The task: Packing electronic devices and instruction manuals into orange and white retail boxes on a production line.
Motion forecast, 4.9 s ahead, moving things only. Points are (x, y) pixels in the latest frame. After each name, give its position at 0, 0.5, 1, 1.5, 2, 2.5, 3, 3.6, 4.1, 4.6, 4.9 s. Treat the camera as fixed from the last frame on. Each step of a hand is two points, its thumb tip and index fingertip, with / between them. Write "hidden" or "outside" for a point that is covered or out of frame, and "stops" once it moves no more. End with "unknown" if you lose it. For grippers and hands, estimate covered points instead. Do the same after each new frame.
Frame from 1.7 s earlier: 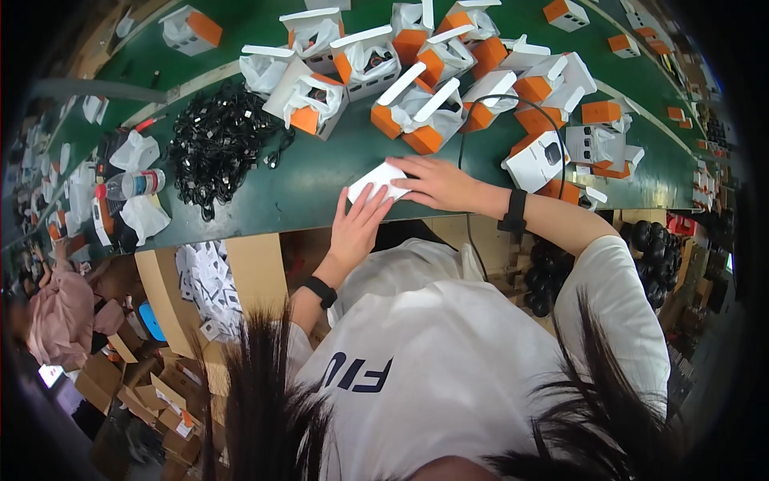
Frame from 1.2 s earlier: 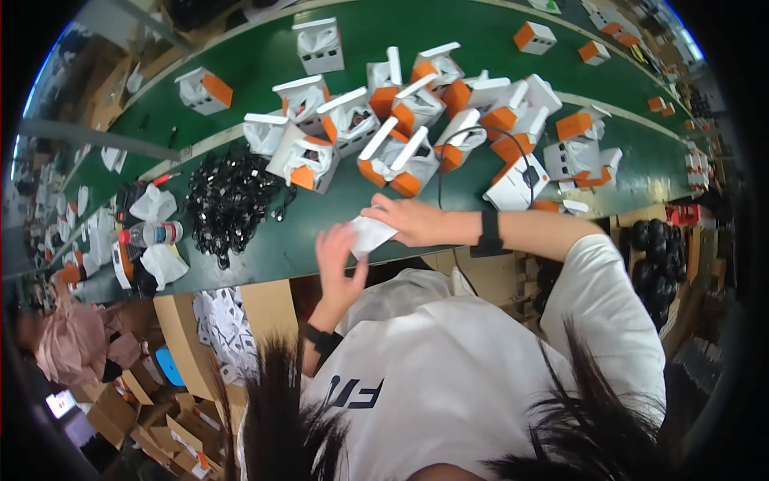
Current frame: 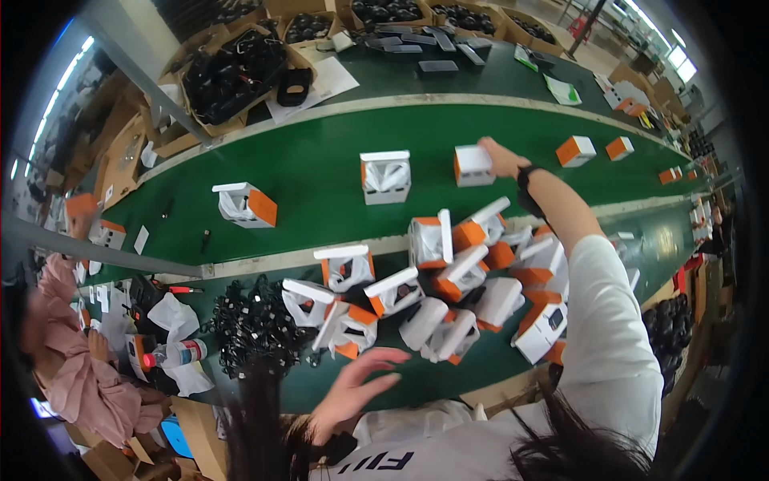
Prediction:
orange and white retail box: (473, 166) (533, 167) stops
orange and white retail box: (384, 177) (381, 170) (413, 149) (406, 439) (355, 387) (352, 386) (359, 383) (341, 390) stops
orange and white retail box: (245, 204) (245, 204) (245, 204) (245, 204) (274, 198) (289, 200) (278, 184) (414, 389) (407, 398) (403, 385) (401, 383)
left hand: (396, 382)/(403, 361) (326, 359)/(327, 349) (342, 380)/(338, 366) (415, 434)/(380, 394) (366, 394)/(339, 372) (362, 395)/(345, 378) (364, 390)/(347, 370) (351, 410)/(315, 388) (352, 404)/(318, 384) (314, 401)/(295, 382) (235, 296)/(227, 281)
right hand: (487, 170)/(476, 146) (402, 178)/(394, 147) (453, 127)/(444, 121) (433, 397)/(421, 385) (292, 222)/(306, 156) (300, 213)/(309, 175) (299, 188)/(293, 155) (473, 373)/(442, 312) (436, 397)/(419, 369) (426, 386)/(411, 362) (453, 397)/(442, 365)

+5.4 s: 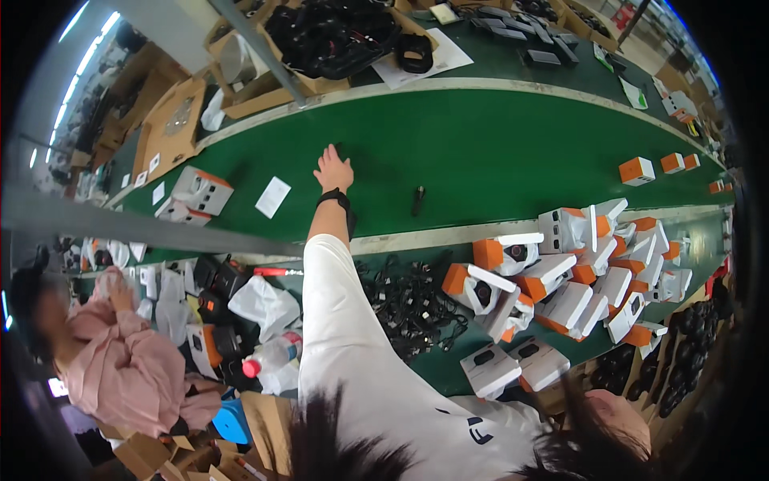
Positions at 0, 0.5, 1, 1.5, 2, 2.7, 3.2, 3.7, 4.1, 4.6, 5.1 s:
orange and white retail box: (538, 362) (538, 362) (538, 362) (541, 366) (519, 352) (516, 344) (523, 348) (525, 355) (528, 357) (532, 366) (534, 365)
bundled black USB cable: (338, 152) (411, 176) (466, 262) hidden hidden hidden hidden hidden hidden hidden hidden
bundled black USB cable: (418, 200) (426, 197) (487, 266) (588, 378) (551, 372) (522, 369) (522, 350) (525, 368) hidden hidden hidden
left hand: (348, 160)/(328, 144) (419, 181)/(403, 177) (463, 249)/(451, 256) (556, 396)/(547, 392) (523, 374)/(514, 370) (518, 373)/(514, 368) (504, 363)/(500, 362) (530, 371)/(522, 360) (520, 363)/(509, 357) (522, 380)/(517, 370) (523, 375)/(511, 372)
right hand: (592, 421)/(592, 398) (585, 393)/(580, 379) (572, 371)/(565, 350) (577, 377)/(572, 370) (551, 367)/(547, 359) (528, 359)/(521, 353) (554, 361)/(557, 353) (543, 364)/(541, 359) (551, 352)/(553, 336) (550, 361)/(546, 353) (545, 359)/(540, 355)

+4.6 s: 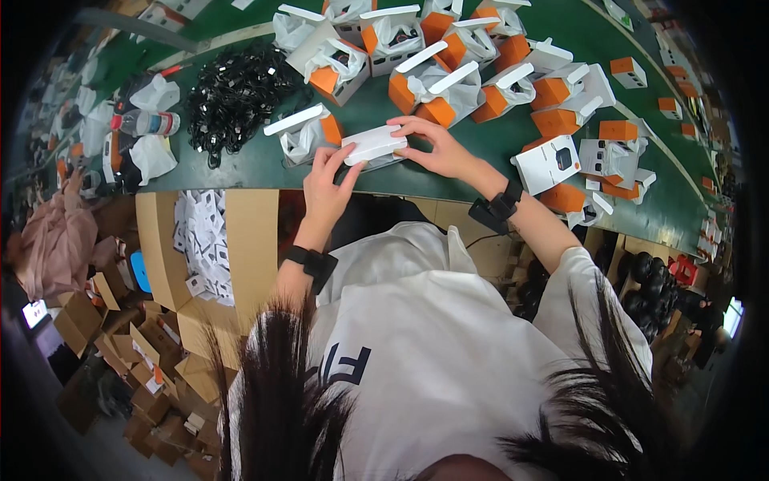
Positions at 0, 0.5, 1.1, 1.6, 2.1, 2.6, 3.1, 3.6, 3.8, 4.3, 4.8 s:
orange and white retail box: (374, 147) (376, 146) (376, 143) (375, 145) (380, 148) (373, 148) outside outside (548, 9) stops
white instruction manual: (208, 5) (208, 5) (208, 5) (208, 5) (208, 5) (208, 5) (208, 5) (208, 5) (208, 5) outside (202, 29)
left hand: (360, 166)/(351, 146) (358, 154)/(341, 146) (364, 172)/(361, 161) (356, 173)/(353, 157) (360, 177)/(363, 167) (365, 187)/(366, 171) (271, 194)/(263, 193) (228, 162)/(223, 163) (223, 158)/(218, 158) (228, 162)/(223, 163) (224, 72)/(227, 74)
right hand: (404, 151)/(393, 134) (403, 155)/(394, 146) (406, 160)/(396, 141) (405, 157)/(393, 146) (407, 165)/(398, 149) (400, 165)/(383, 138) outside outside outside (322, 3)/outside (248, 49)/(240, 43)

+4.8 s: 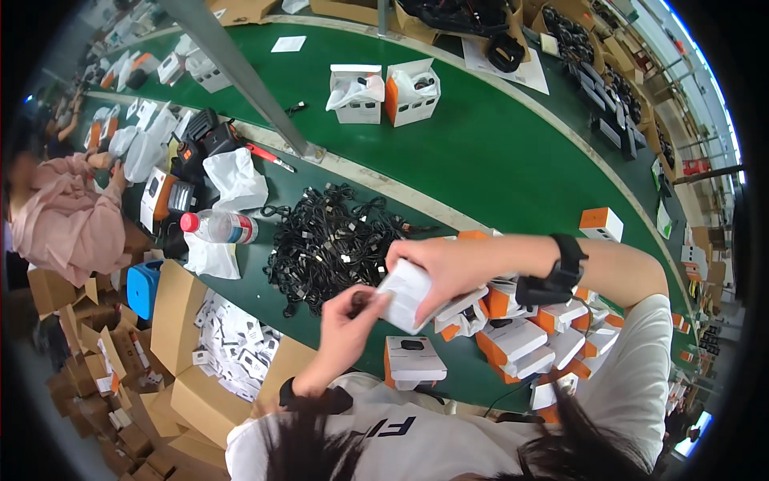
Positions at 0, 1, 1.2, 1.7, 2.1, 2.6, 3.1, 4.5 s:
orange and white retail box: (412, 93) hidden hidden (478, 421) (474, 395) (472, 395) (469, 388) (476, 387)
left hand: (376, 302)/(375, 299) (284, 347)/(286, 346) (364, 396)/(361, 395) (457, 411)/(455, 396) (449, 387)/(447, 379) (450, 380)/(448, 377) (448, 379)/(450, 374) (467, 373)/(471, 365)

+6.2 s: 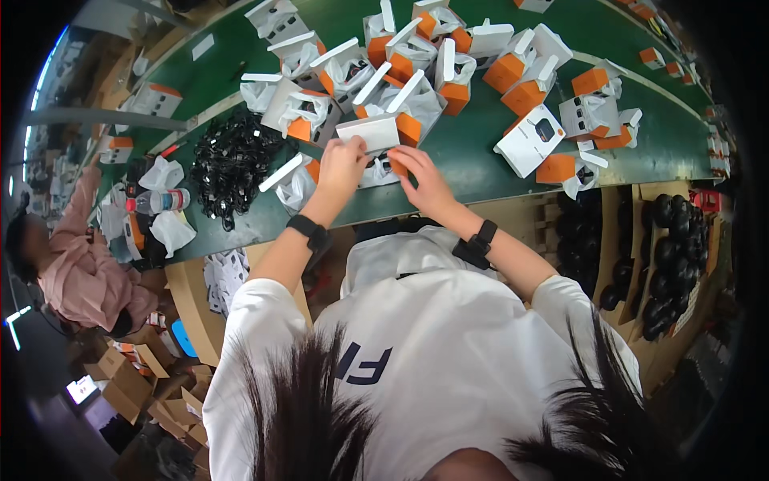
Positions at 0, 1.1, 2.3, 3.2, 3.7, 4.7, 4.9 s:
orange and white retail box: (375, 154) (372, 162) (370, 165) (371, 174) (376, 172) (385, 177) (392, 161)
left hand: (367, 161)/(363, 148) (382, 175)/(378, 170) (384, 180)/(383, 172) (390, 203)/(392, 186) (365, 194)/(366, 176) (373, 202)/(382, 187) (365, 200)/(359, 168)
right hand: (402, 177)/(397, 153) (395, 177)/(393, 161) (400, 179)/(388, 157) (393, 186)/(385, 174) (397, 193)/(386, 176) (405, 194)/(393, 179) (419, 176)/(405, 139)

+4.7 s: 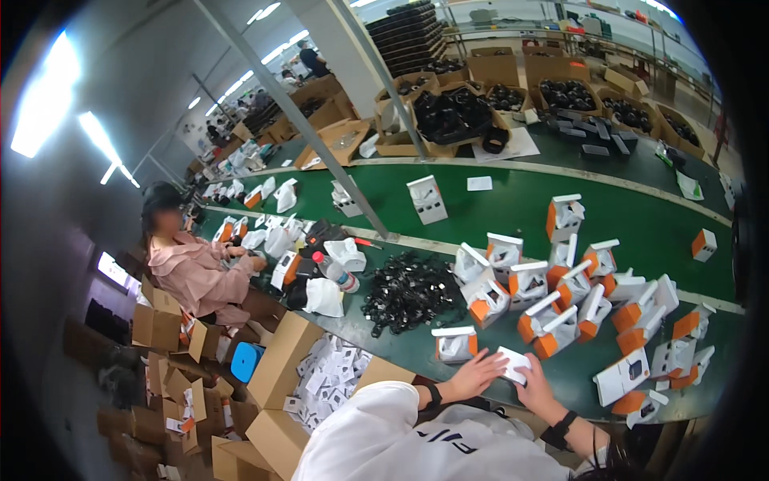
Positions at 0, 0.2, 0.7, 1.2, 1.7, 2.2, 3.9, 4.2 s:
orange and white retail box: (514, 366) (532, 359) (669, 236) (656, 232) (668, 218) stops
orange and white retail box: (565, 216) (565, 216) (565, 216) (565, 216) (603, 188) (636, 217) (579, 347) (579, 347)
bundled black USB cable: hidden hidden (539, 225) (539, 225) (539, 225) (539, 225) (550, 248) (536, 194)
left hand: (490, 380)/(503, 371) (492, 375)/(503, 353) (447, 352)/(450, 338) (446, 332)/(449, 319) (480, 344)/(480, 339) (667, 261)/(680, 290) (507, 298)/(507, 308) (501, 301)/(503, 309)
right hand: (515, 384)/(514, 369) (536, 374)/(540, 345) (673, 252)/(678, 225) (669, 247)/(664, 225) (584, 234)/(577, 205) (657, 265)/(643, 218) (557, 247)/(556, 241) (540, 197)/(536, 191)

